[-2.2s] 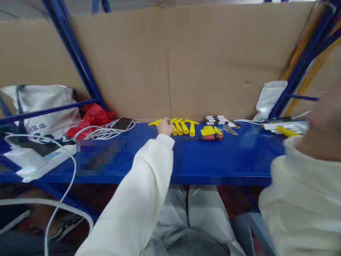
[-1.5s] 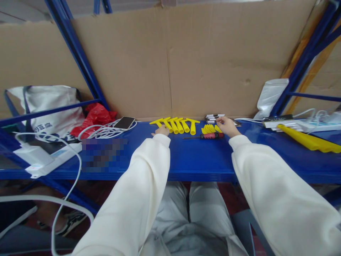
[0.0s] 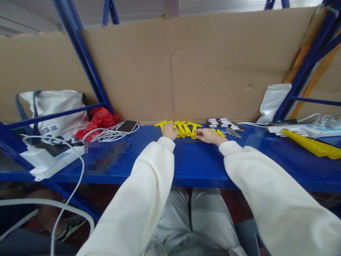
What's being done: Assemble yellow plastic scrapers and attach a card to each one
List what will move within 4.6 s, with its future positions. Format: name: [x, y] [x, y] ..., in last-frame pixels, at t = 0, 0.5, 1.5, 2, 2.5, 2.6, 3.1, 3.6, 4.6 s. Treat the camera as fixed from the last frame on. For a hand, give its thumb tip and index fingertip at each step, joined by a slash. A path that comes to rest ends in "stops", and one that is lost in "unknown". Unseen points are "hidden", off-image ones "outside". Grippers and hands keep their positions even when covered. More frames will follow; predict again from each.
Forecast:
yellow T-shaped scraper handle: [194, 129] [196, 128] [183, 125] [182, 125] [184, 129] [184, 129] [187, 130] stops
metal scraper blade: hidden hidden hidden hidden [232, 125] [233, 122] [203, 115] [196, 123] [195, 125]
left hand: [175, 128]/[176, 124] [188, 127]/[189, 124] [187, 127]/[185, 123] [182, 128]/[183, 124] [184, 131]/[184, 126] [185, 131]/[184, 126] [188, 133]/[187, 128] [188, 133]/[188, 128] [191, 133]/[191, 123]
right hand: [196, 136]/[192, 132] [198, 130]/[196, 129] [216, 122]/[213, 122] [228, 129]/[238, 131] [229, 127]/[235, 128] [233, 123]/[234, 125] [206, 117]/[209, 119] [196, 123]/[202, 127] [198, 130]/[201, 131]

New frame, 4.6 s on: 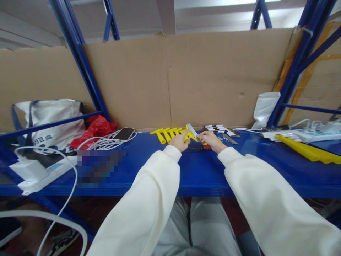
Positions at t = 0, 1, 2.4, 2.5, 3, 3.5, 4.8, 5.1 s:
yellow plastic clamp plate: [217, 139] [217, 139] [217, 139] [217, 139] [217, 139] [216, 138] [217, 132] [213, 131]
left hand: [188, 139]/[188, 130] [188, 139]/[193, 133] stops
right hand: [196, 136]/[199, 138] [198, 133]/[199, 137] [216, 135]/[213, 137] [214, 138]/[214, 138] [218, 139]/[222, 136] [217, 140]/[218, 138] [218, 128]/[218, 129] [213, 126]/[211, 127]

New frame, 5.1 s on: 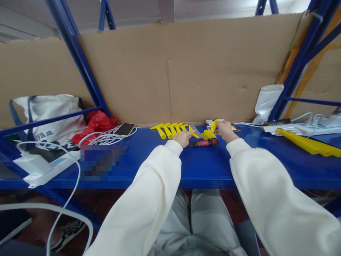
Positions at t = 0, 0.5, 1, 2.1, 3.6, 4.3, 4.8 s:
metal scraper blade: [196, 132] [198, 133] hidden hidden [203, 133] hidden hidden
yellow plastic clamp plate: [214, 126] [202, 130] [199, 132] [198, 132] [200, 134] [203, 136] [203, 135]
left hand: [190, 136]/[194, 130] [192, 137]/[194, 127] [194, 137]/[195, 126] [193, 136]/[196, 131] [194, 138]/[198, 134] stops
right hand: [214, 121]/[212, 122] [197, 126]/[203, 128] [194, 129]/[200, 131] [222, 135]/[217, 133] [210, 129]/[210, 130] [199, 130]/[201, 131] [199, 129]/[201, 125]

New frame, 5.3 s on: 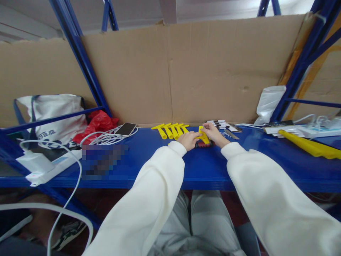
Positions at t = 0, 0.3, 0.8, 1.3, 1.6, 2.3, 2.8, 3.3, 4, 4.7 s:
yellow plastic clamp plate: [204, 135] [198, 130] [197, 130] [196, 132] [197, 134] [196, 139] stops
left hand: [197, 138]/[201, 135] [193, 135]/[196, 132] [192, 135]/[194, 126] [190, 137]/[193, 128] [190, 139]/[194, 131] [190, 143]/[195, 137] [190, 143]/[194, 137] stops
right hand: [200, 128]/[202, 125] [198, 130]/[200, 131] [194, 132]/[199, 135] [193, 132]/[197, 136] [204, 127]/[204, 131] [226, 132]/[227, 134] [227, 131]/[227, 130] [226, 133]/[227, 129] [227, 133]/[228, 128] [225, 131]/[226, 130]

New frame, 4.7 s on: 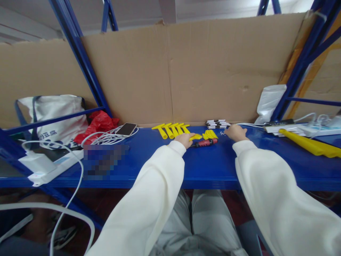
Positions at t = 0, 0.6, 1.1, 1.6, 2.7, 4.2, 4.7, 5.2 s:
yellow T-shaped scraper handle: [191, 139] [190, 128] [190, 141] [190, 142] [190, 141] [186, 140] stops
metal scraper blade: hidden [194, 113] hidden hidden [195, 122] hidden hidden hidden
yellow plastic clamp plate: [197, 137] [193, 117] [194, 127] [193, 127] [193, 126] [184, 125] [184, 126] [186, 129]
red and black screwdriver: [204, 143] [204, 143] [204, 143] [204, 143] [204, 143] hidden [211, 129] [217, 120]
left hand: [190, 141]/[195, 134] [194, 126]/[197, 126] [198, 134]/[196, 133] [199, 134]/[197, 133] [199, 133]/[197, 132] [190, 130]/[187, 129] [190, 130]/[187, 129] [193, 133]/[189, 131]
right hand: [225, 131]/[226, 130] [212, 127]/[212, 128] [201, 127]/[204, 128] [197, 128]/[201, 129] [199, 126]/[201, 126] unknown

